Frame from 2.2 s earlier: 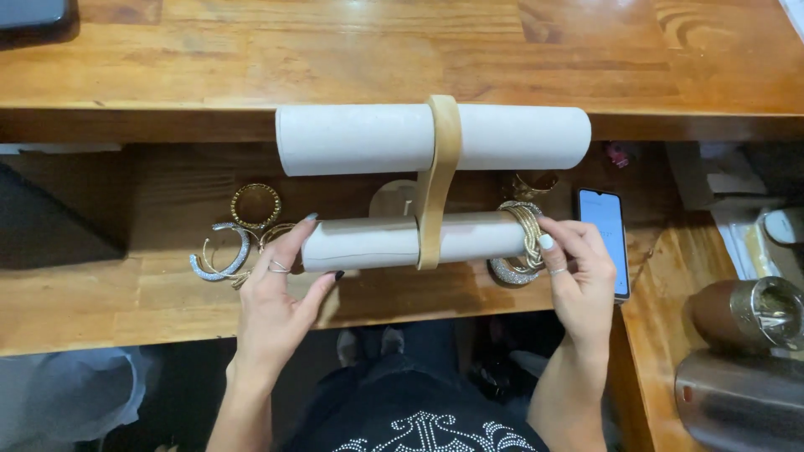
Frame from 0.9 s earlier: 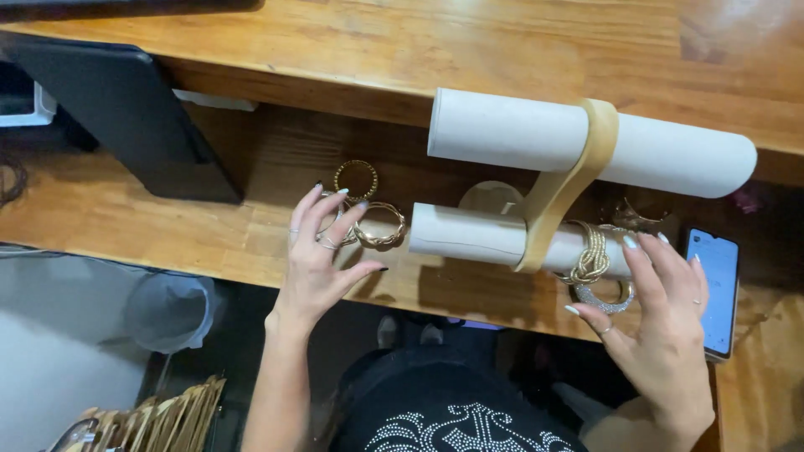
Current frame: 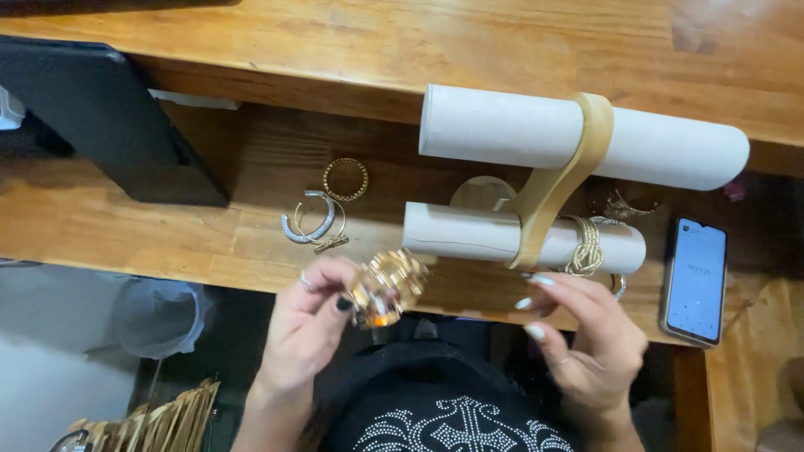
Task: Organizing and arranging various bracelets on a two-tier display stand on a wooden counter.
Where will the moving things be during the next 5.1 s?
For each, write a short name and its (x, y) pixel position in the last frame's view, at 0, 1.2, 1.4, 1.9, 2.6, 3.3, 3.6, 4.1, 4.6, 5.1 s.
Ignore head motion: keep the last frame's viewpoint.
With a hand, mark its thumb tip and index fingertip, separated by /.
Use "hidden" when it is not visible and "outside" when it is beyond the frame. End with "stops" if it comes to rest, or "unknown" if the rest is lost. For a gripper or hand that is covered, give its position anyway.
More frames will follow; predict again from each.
two-tier bracelet display stand: (559, 186) (559, 186) (559, 186) (569, 187) (567, 186) (564, 181) (560, 184) (545, 181) stops
chunky gold chain-link bracelet: (387, 288) (449, 305) (439, 294) (439, 243) (439, 215) (438, 224) (436, 232) (473, 237) stops
left hand: (349, 297)/(363, 286) (445, 319)/(441, 291) (445, 297)/(441, 274) (450, 249)/(439, 232) (462, 219)/(447, 162) (460, 273)/(440, 187) (445, 260)/(445, 194) (481, 272)/(488, 206) (452, 274)/(418, 194) (424, 258)/(401, 199)
right hand: (535, 323)/(542, 286) (443, 319)/(430, 312) (432, 311)/(417, 297) (433, 255)/(424, 257) (436, 239)/(429, 226) (522, 373)/(483, 343) (604, 285)/(632, 230) (587, 267)/(603, 218) (636, 276)/(642, 269) (602, 293)/(609, 284)

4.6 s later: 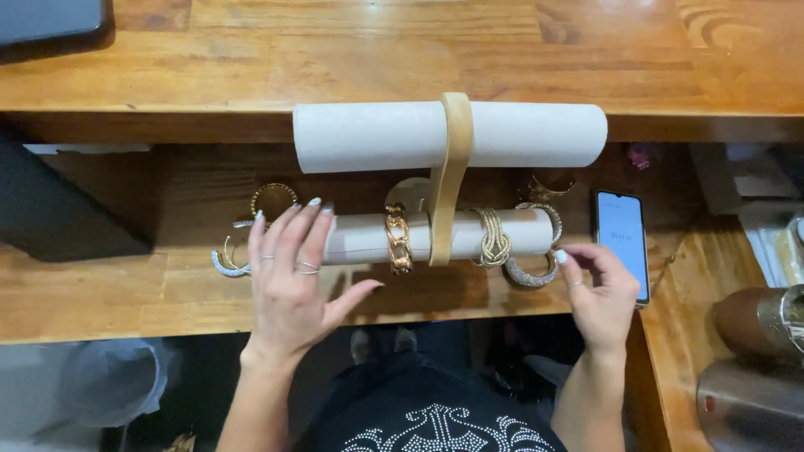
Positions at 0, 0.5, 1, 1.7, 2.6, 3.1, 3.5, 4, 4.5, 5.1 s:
domed silver pave bangle: (531, 269) (538, 265) (555, 229) (544, 230) (530, 236) (501, 238) (492, 244) stops
narrow gold beaded bracelet: (274, 202) (274, 202) (274, 202) (274, 202) (274, 202) (274, 202) (274, 202) (276, 192) (310, 235) (343, 246)
left hand: (381, 282)/(331, 210) (354, 270)/(320, 217) (355, 265)/(322, 213) (354, 264)/(320, 216) (355, 264)/(325, 215) (354, 267)/(324, 214) (262, 251)/(242, 223) (279, 226)/(271, 202) (305, 258)/(301, 252) (348, 275)/(334, 223)
right hand: (560, 255)/(564, 246) (539, 275)/(544, 265) (570, 242)/(570, 220) (566, 236)/(546, 199) (512, 279)/(528, 194) (495, 274)/(514, 205) (502, 278)/(525, 205) (525, 289)/(562, 252) (506, 273)/(542, 228) (496, 264)/(529, 216)

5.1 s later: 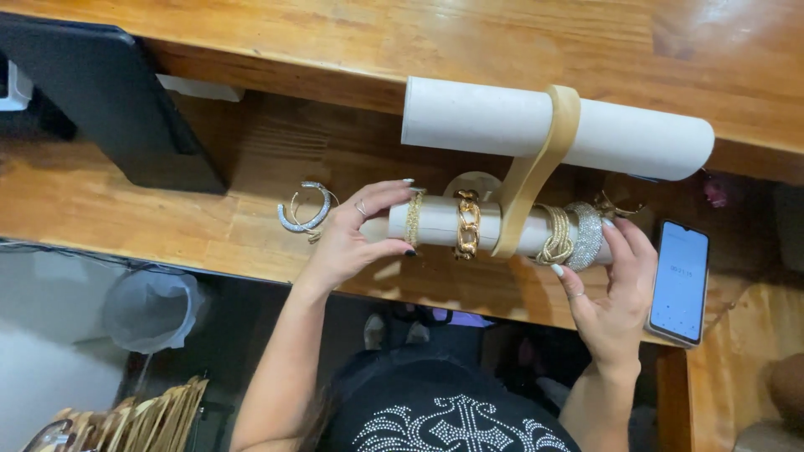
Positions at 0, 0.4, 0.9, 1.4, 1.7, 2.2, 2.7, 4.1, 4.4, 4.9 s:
narrow gold beaded bracelet: (413, 220) (432, 218) stops
thin gold knot bangle: (314, 211) (314, 211) (314, 211) (319, 205) (306, 169) (398, 109) (446, 96) (491, 123) stops
left hand: (413, 248)/(409, 195) (433, 251)/(428, 200) (304, 211)/(279, 179) (327, 223)/(318, 222) (302, 189)/(303, 188) (388, 104)/(381, 117) (435, 110)/(423, 102) (449, 166)/(501, 67) (410, 184)/(448, 75) (427, 169)/(393, 80)
right hand: (562, 266)/(607, 224) (557, 265)/(607, 222) (623, 291)/(672, 261) (635, 297)/(657, 285) (647, 301)/(670, 293) (647, 227)/(704, 189) (551, 169)/(581, 110) (591, 264)/(601, 242) (595, 260)/(604, 246) (778, 208)/outside

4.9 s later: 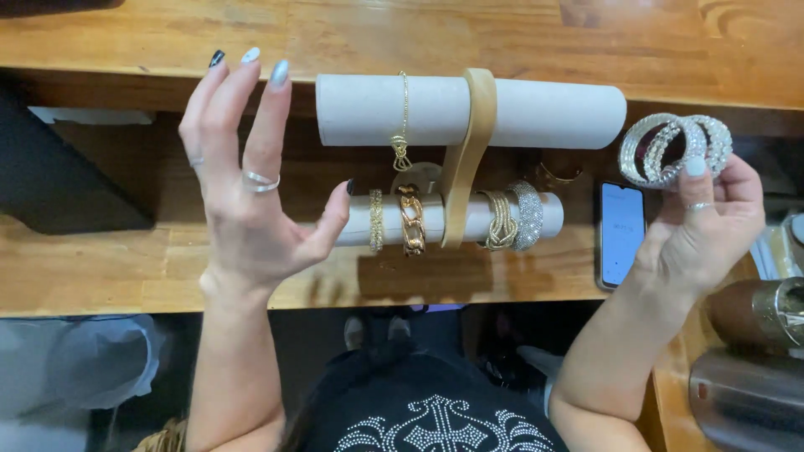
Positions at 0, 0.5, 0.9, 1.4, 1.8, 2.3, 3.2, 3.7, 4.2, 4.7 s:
two-tier bracelet display stand: (467, 161) (467, 161) (467, 161) (467, 161) (467, 161) (467, 161) (463, 175) (474, 166) (482, 178) (483, 173)
flat multi-row rhinestone bracelet: (658, 151) (506, 262) (491, 276) (308, 206) (293, 133) (320, 136) (301, 138) (297, 137) (323, 123) (362, 122)
chunky crystal cluster bracelet: (693, 148) (549, 269) (544, 264) (668, 179) (637, 117) (615, 112) (582, 138) (578, 115) stops
left hand: (347, 181)/(285, 95) (535, 301)/(539, 245) (511, 309)/(505, 236) (335, 230)/(295, 163) (307, 164)/(311, 83) (341, 137)/(333, 80) (333, 141)/(334, 95) (343, 164)/(280, 92) (324, 123)/(304, 96) (395, 181)/(348, 70)
right hand: (688, 166)/(715, 163) (544, 296)/(555, 268) (537, 294)/(526, 266) (645, 197)/(670, 159) (614, 125)/(627, 95) (611, 129)/(626, 76) (580, 160)/(583, 100) (607, 141)/(620, 76) (615, 147)/(619, 110) (609, 139)/(613, 101)

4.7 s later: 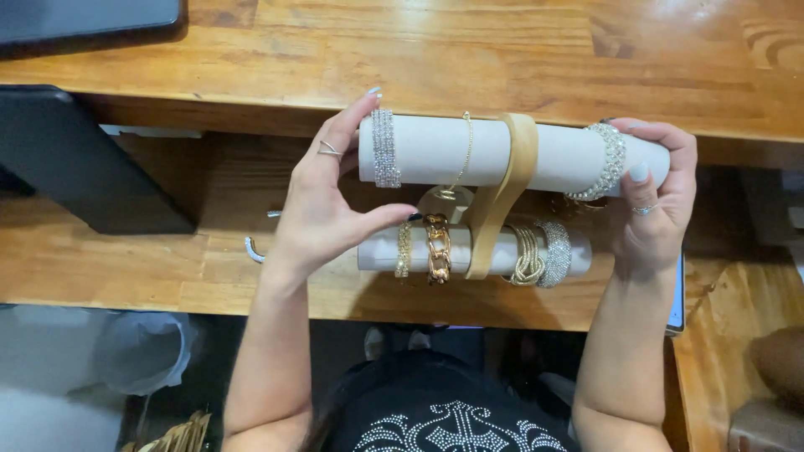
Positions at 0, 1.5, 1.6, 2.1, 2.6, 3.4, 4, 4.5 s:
two-tier bracelet display stand: (502, 198) (490, 188) (490, 188) (490, 188) (490, 188) (495, 192) stops
wide hammered gold cuff: (586, 201) (586, 201) (586, 201) (591, 209) (735, 185) (606, 148) (589, 155) (589, 155)
left hand: (414, 203)/(375, 99) (313, 206)/(305, 180) (301, 232)/(306, 213) (328, 269)/(329, 254) (379, 274)/(349, 210) (387, 267)/(376, 217) (332, 253)/(311, 195) (296, 250)/(279, 241)
right hand: (635, 172)/(642, 132) (670, 217)/(674, 220) (626, 223)/(632, 220) (588, 224)/(598, 208) (750, 216)/(760, 189) (602, 178)/(682, 129) (608, 223)/(717, 154) (640, 293)/(652, 279)

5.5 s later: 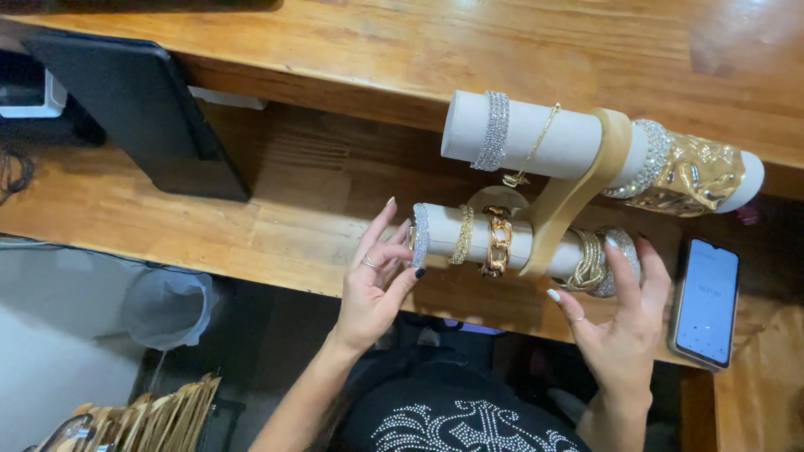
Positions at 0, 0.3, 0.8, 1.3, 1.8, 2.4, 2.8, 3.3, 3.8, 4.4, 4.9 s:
silver open rhinestone cuff: (420, 236) (419, 229) (428, 231) (414, 227) (433, 237) (433, 236) (428, 242) (415, 240) (428, 231) (454, 232) (461, 228)
left hand: (417, 271)/(415, 264) (415, 260)/(416, 201) (445, 259)/(428, 198) (417, 265)/(409, 208) (435, 270)/(428, 217) (430, 265)/(429, 208) (421, 270)/(426, 210) (425, 276)/(412, 206) (442, 261)/(428, 190) (459, 236)/(438, 194) (451, 239)/(440, 191)
right hand: (561, 293)/(608, 247) (563, 285)/(594, 250) (564, 286)/(591, 253) (568, 285)/(593, 252) (567, 285)/(593, 250) (569, 285)/(594, 253) (570, 288)/(595, 251) (569, 281)/(602, 245) (567, 282)/(598, 248) (567, 285)/(592, 254) (567, 287)/(603, 248)

